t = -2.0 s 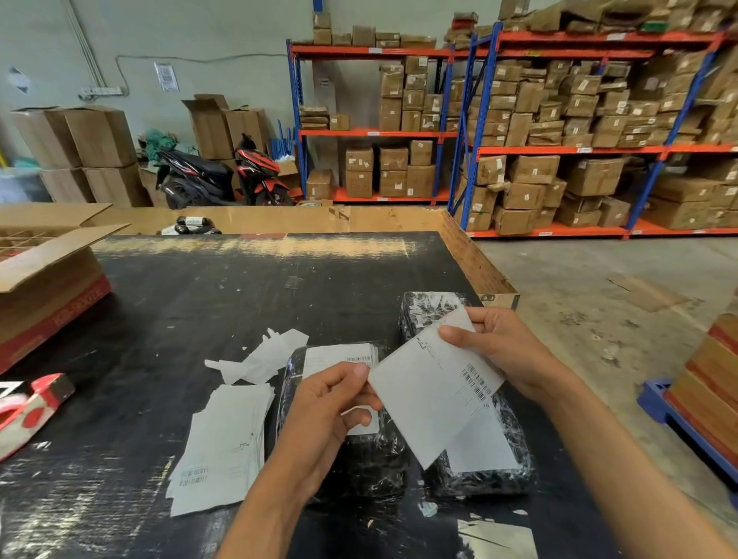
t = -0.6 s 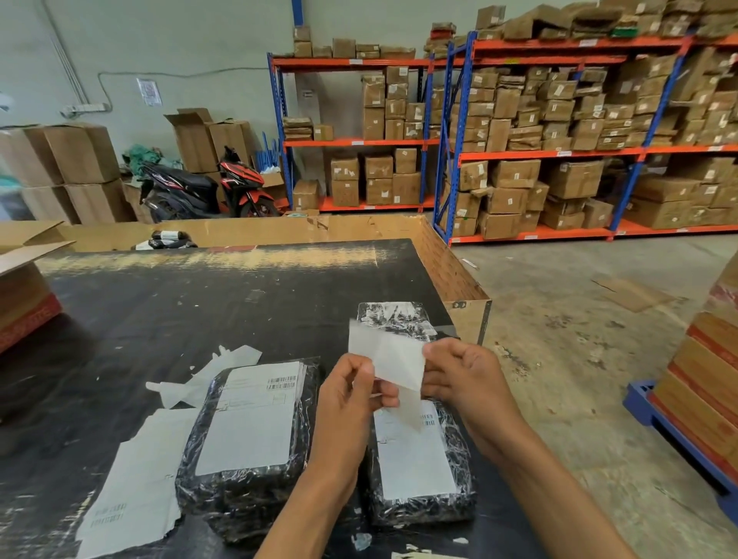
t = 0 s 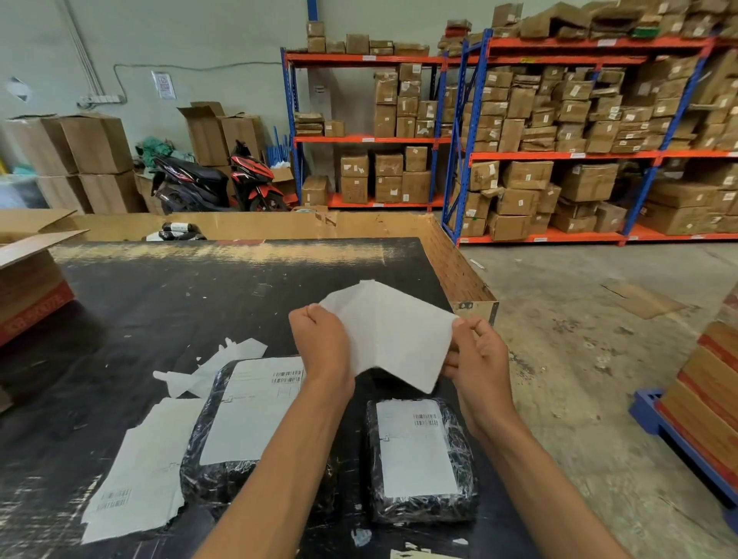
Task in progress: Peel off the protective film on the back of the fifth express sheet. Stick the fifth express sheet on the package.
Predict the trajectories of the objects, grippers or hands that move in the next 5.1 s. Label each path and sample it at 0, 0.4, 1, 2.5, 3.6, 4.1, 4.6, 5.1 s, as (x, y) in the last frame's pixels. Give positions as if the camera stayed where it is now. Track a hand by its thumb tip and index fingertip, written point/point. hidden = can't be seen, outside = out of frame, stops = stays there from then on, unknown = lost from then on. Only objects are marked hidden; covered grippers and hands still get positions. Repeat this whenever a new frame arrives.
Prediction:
white express label: (411, 337) (381, 314) (325, 311) (385, 273) (396, 307) (394, 312) (397, 318) (397, 319)
translucent backing film: (349, 320) (286, 312) (229, 364) stops
left hand: (309, 306)/(321, 306) (233, 283)/(239, 298) (204, 356)/(198, 345) (371, 281)/(375, 277) (383, 329)/(380, 319) (398, 346)/(387, 300) (394, 337)/(382, 298) (394, 336)/(394, 298)
right hand: (455, 319)/(446, 331) (442, 306)/(434, 314) (383, 298)/(376, 306) (417, 289)/(418, 289) (417, 319)/(420, 320) (410, 314)/(414, 299) (414, 310)/(408, 298) (416, 309)/(413, 301)

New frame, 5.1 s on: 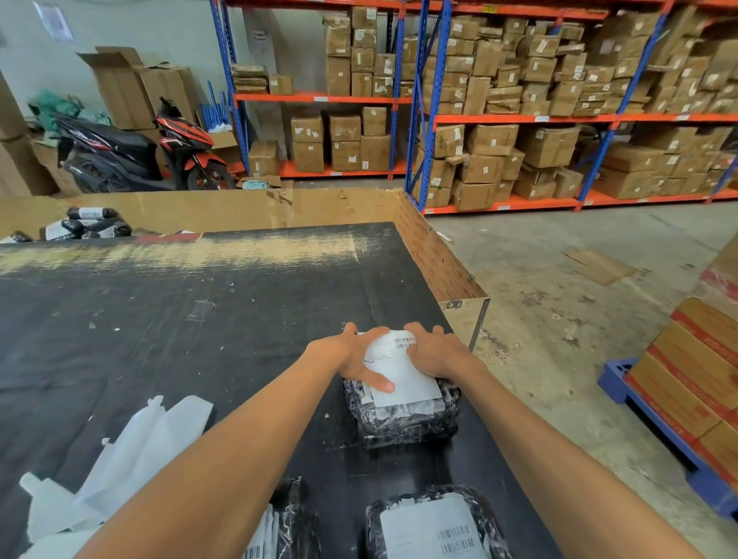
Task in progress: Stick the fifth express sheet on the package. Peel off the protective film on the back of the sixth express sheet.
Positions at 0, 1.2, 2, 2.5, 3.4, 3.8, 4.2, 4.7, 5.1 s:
white express label: (397, 369) (398, 370) (403, 366) (433, 430) outside stops
black and white plastic-wrapped package: (401, 388) (400, 384) (405, 376) (434, 445) outside stops
left hand: (393, 392)/(385, 328) (379, 343)/(378, 331) (393, 358)/(352, 337) (412, 428)/(354, 380) outside/(399, 489) outside outside outside outside
right hand: (416, 342)/(408, 326) (410, 354)/(427, 330) (431, 376)/(436, 364) (470, 439)/(484, 439) (503, 556)/(514, 485) outside/(212, 521) outside outside outside

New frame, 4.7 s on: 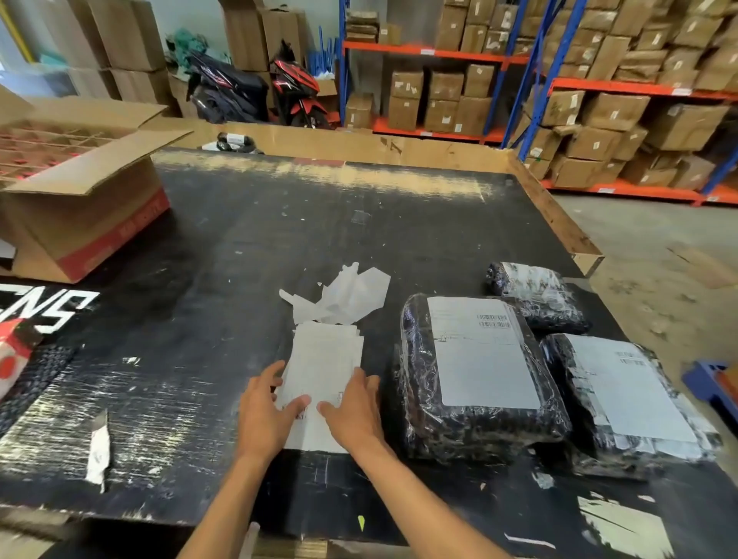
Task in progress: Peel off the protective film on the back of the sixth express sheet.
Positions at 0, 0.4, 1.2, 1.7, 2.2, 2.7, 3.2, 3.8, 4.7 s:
white express label: (322, 386) (321, 388) (359, 311) (429, 319) (450, 324) (467, 313) (471, 314) (469, 294) (451, 263)
translucent backing film: hidden hidden hidden hidden hidden hidden hidden (375, 285) (352, 294)
left hand: (309, 399)/(289, 365) (314, 392)/(288, 364) (301, 318)/(296, 293) (338, 296)/(362, 309) (371, 300)/(385, 321) (428, 280)/(454, 291) (467, 299)/(480, 314) (335, 288)/(341, 280) (319, 290)/(320, 294)
right hand: (320, 402)/(344, 378) (337, 375)/(342, 392) (386, 292)/(384, 286) (451, 270)/(438, 272) (466, 278)/(453, 281) (452, 302)/(456, 291) (476, 312)/(472, 316) (527, 288)/(529, 300) (520, 261)/(515, 269)

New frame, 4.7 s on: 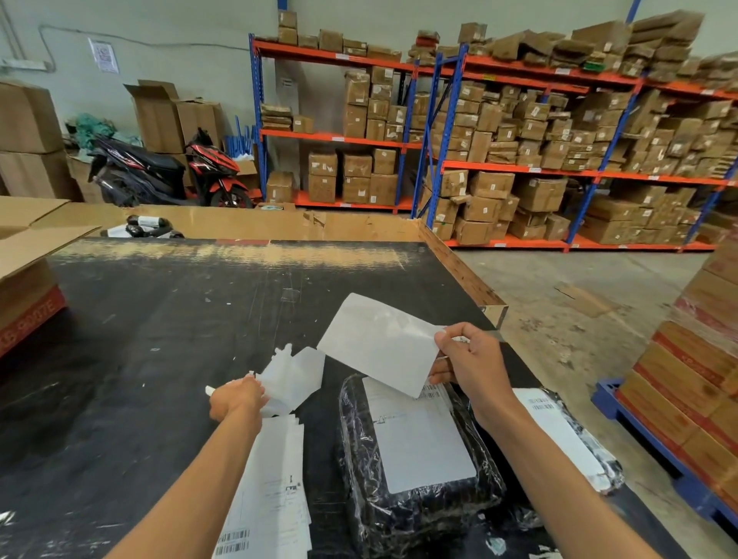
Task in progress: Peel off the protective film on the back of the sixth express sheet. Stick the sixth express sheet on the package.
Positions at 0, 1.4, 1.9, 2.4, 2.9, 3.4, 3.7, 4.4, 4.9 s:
white express label: (381, 343) (488, 292) (496, 316) (466, 337) (461, 345) (461, 345) (464, 348) (457, 352) (459, 352)
left hand: (253, 381)/(254, 385) (468, 296)/(477, 294) (479, 310)/(488, 303) (455, 341)/(454, 335) (449, 351)/(446, 341) (450, 353)/(431, 320) (464, 375)/(446, 326) (455, 373)/(430, 319) (458, 376)/(447, 321)
right hand: (438, 334)/(436, 342) (500, 345)/(500, 304) (510, 318)/(507, 323) (480, 340)/(485, 346) (474, 348)/(476, 350) (473, 353)/(476, 338) (469, 353)/(469, 320) (464, 338)/(463, 322) (464, 340)/(462, 324)

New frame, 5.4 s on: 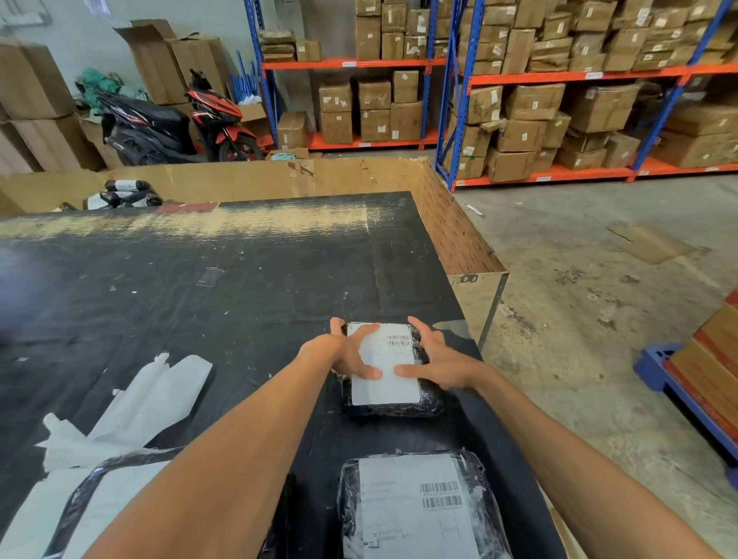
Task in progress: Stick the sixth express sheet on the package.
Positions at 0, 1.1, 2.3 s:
white express label: (385, 363) (387, 363) (419, 543)
black plastic-wrapped package: (391, 373) (392, 364) (427, 511)
left hand: (378, 377)/(374, 324) (372, 354)/(324, 346) (407, 546)/(297, 455)
right hand: (395, 373)/(406, 316) (409, 361)/(417, 352) (439, 536)/(443, 494)

